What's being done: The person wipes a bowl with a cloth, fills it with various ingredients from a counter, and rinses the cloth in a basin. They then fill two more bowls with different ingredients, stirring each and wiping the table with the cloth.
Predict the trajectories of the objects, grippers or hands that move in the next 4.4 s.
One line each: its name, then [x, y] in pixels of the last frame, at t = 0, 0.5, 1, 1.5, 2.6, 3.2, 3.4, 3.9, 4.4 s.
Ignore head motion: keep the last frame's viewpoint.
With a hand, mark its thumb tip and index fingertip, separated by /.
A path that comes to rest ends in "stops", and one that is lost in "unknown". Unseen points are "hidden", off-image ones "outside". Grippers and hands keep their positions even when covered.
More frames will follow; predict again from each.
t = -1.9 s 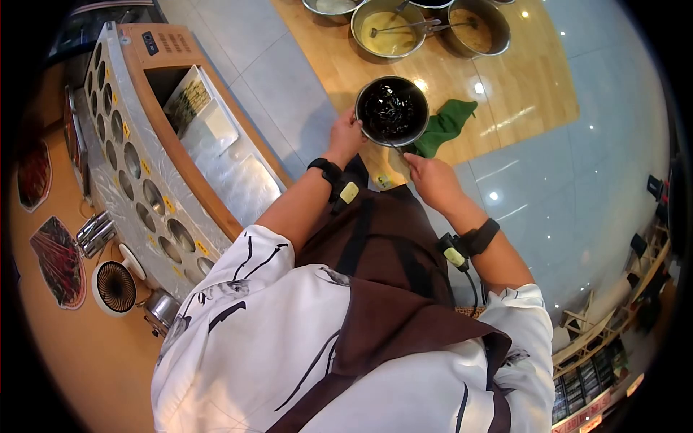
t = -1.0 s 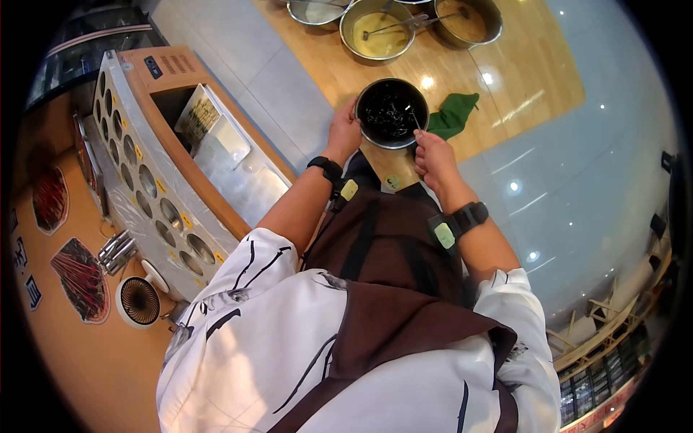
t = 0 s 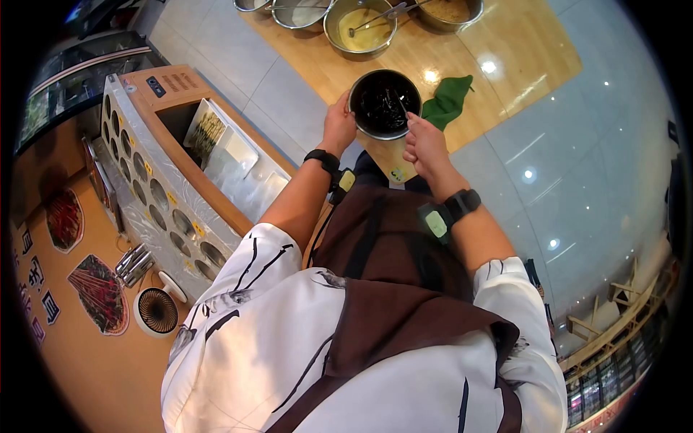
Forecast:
steel bowl of dark sauce: [384, 104] [385, 104] [384, 105] [385, 105] [375, 107] [374, 102] [376, 102] [368, 99] [380, 95]
long metal spoon: [405, 111] [390, 124] [386, 125] [384, 131] hidden hidden hidden [348, 112] [362, 127]
left hand: [352, 109]/[356, 87] [352, 110]/[356, 91] [352, 108]/[357, 90] [353, 108]/[357, 89] [348, 108]/[349, 90] [370, 122]/[372, 118] [373, 123]/[375, 120] [347, 100]/[347, 99] [355, 104]/[355, 103]
right hand: [408, 122]/[403, 115] [404, 130]/[396, 123] [396, 135]/[389, 131] [398, 139]/[391, 132] [430, 123]/[423, 112] [418, 120]/[418, 109] [408, 142]/[411, 139] [408, 117]/[408, 105] [440, 113]/[439, 122]

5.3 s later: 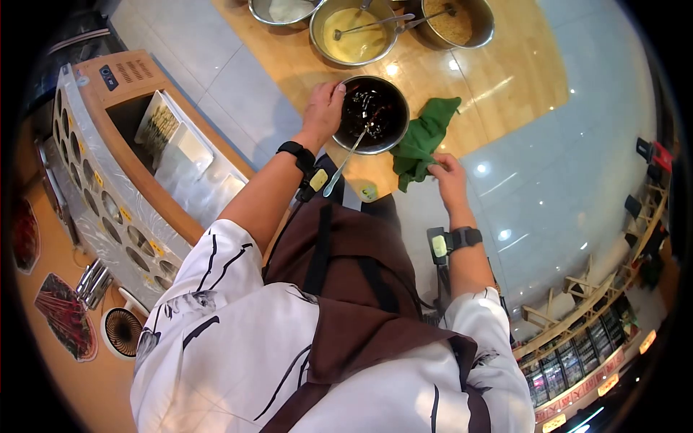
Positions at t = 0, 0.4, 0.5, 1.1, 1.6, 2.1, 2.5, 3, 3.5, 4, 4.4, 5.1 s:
steel bowl of dark sauce: [370, 114] [367, 114] [367, 115] [356, 118] [361, 114] [368, 135] [373, 133] [369, 140] [378, 143] [383, 136] [379, 149] [380, 145]
green cloth: [422, 141] [422, 146] [418, 142] [408, 138] [399, 144] [418, 150] [402, 153] [405, 159] [407, 157] [395, 170] [409, 170] [385, 179]
left hand: [343, 84]/[341, 80] [342, 85]/[343, 82] [341, 83]/[342, 81] [338, 87]/[335, 85] [338, 89]/[338, 86] [362, 101]/[369, 86] [365, 102]/[368, 95] [365, 112]/[370, 93] [373, 114]/[377, 102] [365, 113]/[364, 100] [380, 118]/[388, 112] [371, 115]/[375, 109]
right hand: [428, 163]/[431, 159] [452, 136]/[452, 135] [440, 117]/[438, 112] [375, 80]/[379, 67] [395, 118]/[400, 118] [390, 106]/[386, 93] [397, 132]/[402, 124] [400, 128]/[398, 117] [404, 138]/[415, 119] [399, 152]/[405, 142] [404, 130]/[407, 106] [389, 159]/[396, 153]

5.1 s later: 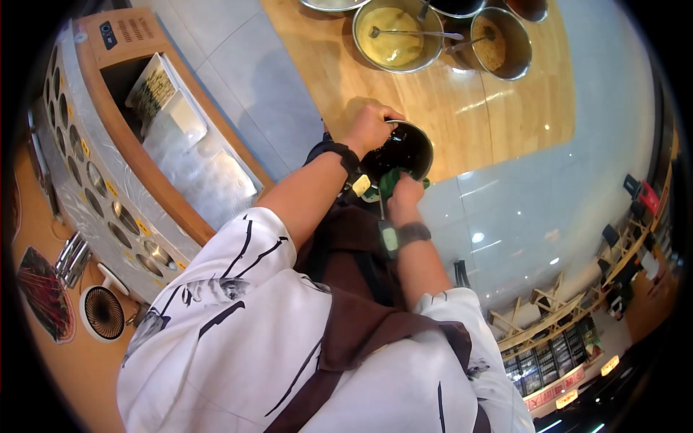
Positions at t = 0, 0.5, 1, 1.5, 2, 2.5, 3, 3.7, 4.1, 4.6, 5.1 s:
steel bowl of dark sauce: [397, 154] [399, 155] [400, 155] [399, 156] [398, 155] [398, 155] [398, 153] [397, 155] [397, 155] [396, 154] [376, 131]
green cloth: [391, 183] [389, 204] [412, 203] [411, 202] [409, 183] [412, 180] [400, 185] [424, 167] [430, 169] [427, 180] [437, 170]
left hand: [394, 122]/[399, 117] [382, 126]/[380, 117] [381, 126]/[379, 115] [379, 125]/[378, 114] [379, 125]/[378, 114] [378, 127]/[378, 117] [377, 127]/[376, 117] [376, 127]/[381, 118] [375, 128]/[381, 119] [375, 126]/[384, 118] [367, 122]/[361, 100]
right hand: [401, 167]/[407, 161] [401, 184]/[394, 185] [426, 197]/[419, 189] [420, 217]/[430, 208] [424, 172]/[417, 161] [424, 171]/[419, 158] [409, 192]/[407, 169] [420, 180]/[418, 175] [423, 179]/[419, 163] [438, 158]/[429, 145] [445, 158]/[462, 142]

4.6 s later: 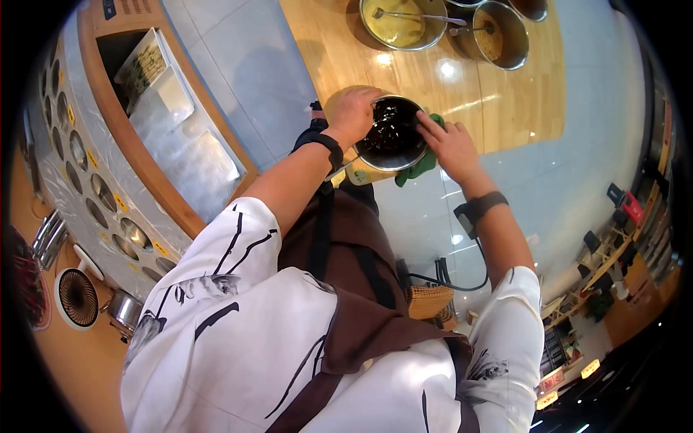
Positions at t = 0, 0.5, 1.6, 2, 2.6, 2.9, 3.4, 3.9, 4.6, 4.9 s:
steel bowl of dark sauce: [392, 132] [372, 109] [420, 237] hidden hidden hidden hidden hidden hidden hidden
green cloth: [423, 158] [431, 153] [403, 296] [348, 396] [298, 390] [294, 396] [295, 384] [301, 396] [294, 390] [294, 385]
left hand: [373, 101]/[383, 93] [365, 96]/[360, 75] [482, 228]/[490, 214] [448, 359]/[451, 354] [335, 414]/[333, 413] [307, 409]/[306, 400] [299, 398]/[295, 387] [298, 394]/[294, 393] [299, 403]/[300, 395] [298, 401]/[297, 388]
right hand: [436, 136]/[427, 123] [439, 142]/[457, 127] [404, 309]/[402, 303] [343, 405]/[345, 398] [282, 399]/[277, 402] [290, 383]/[287, 382] [294, 381]/[293, 377] [303, 405]/[299, 402] [286, 387]/[278, 387] [287, 378]/[287, 378]

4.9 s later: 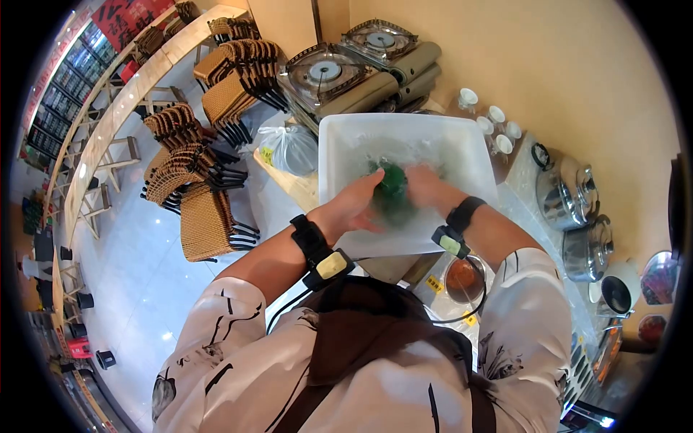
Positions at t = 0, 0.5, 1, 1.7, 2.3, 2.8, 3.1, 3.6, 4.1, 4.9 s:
green cloth: [392, 189] [383, 184] [395, 185] [385, 201] [375, 180] [386, 177] [387, 178] [374, 181] [379, 187] [395, 183]
left hand: [387, 169]/[385, 177] [380, 147]/[392, 151] [401, 153]/[393, 158] [386, 165]/[389, 181] [370, 139]/[385, 148] [369, 148]/[366, 155] [378, 182]/[360, 167] [365, 150]/[386, 162] [374, 145]/[378, 152] [381, 186]/[370, 165]
right hand: [406, 191]/[401, 171] [380, 163]/[389, 159] [407, 149]/[404, 159] [394, 197]/[395, 186] [376, 164]/[382, 164] [399, 153]/[411, 157] [394, 200]/[392, 169] [367, 172]/[369, 169] [379, 152]/[388, 168] [421, 177]/[421, 156]

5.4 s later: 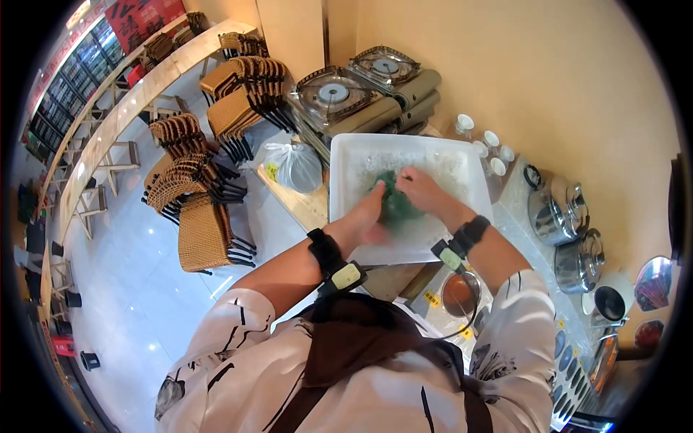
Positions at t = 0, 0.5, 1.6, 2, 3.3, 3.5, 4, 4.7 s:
green cloth: [395, 201] [386, 191] [390, 190] [394, 188] [400, 176] [396, 193] [386, 204] [393, 179]
left hand: [389, 177]/[394, 194] [383, 155]/[393, 161] [376, 172]/[390, 195] [391, 158]/[411, 171] [409, 205]/[403, 178] [412, 213]/[407, 184] [413, 202]/[411, 198] [390, 186]/[385, 171]
right hand: [396, 183]/[399, 183] [385, 170]/[396, 179] [407, 190]/[407, 186] [408, 171]/[405, 167] [396, 156]/[403, 154] [396, 165]/[410, 152] [402, 187]/[386, 166] [397, 186]/[400, 169]

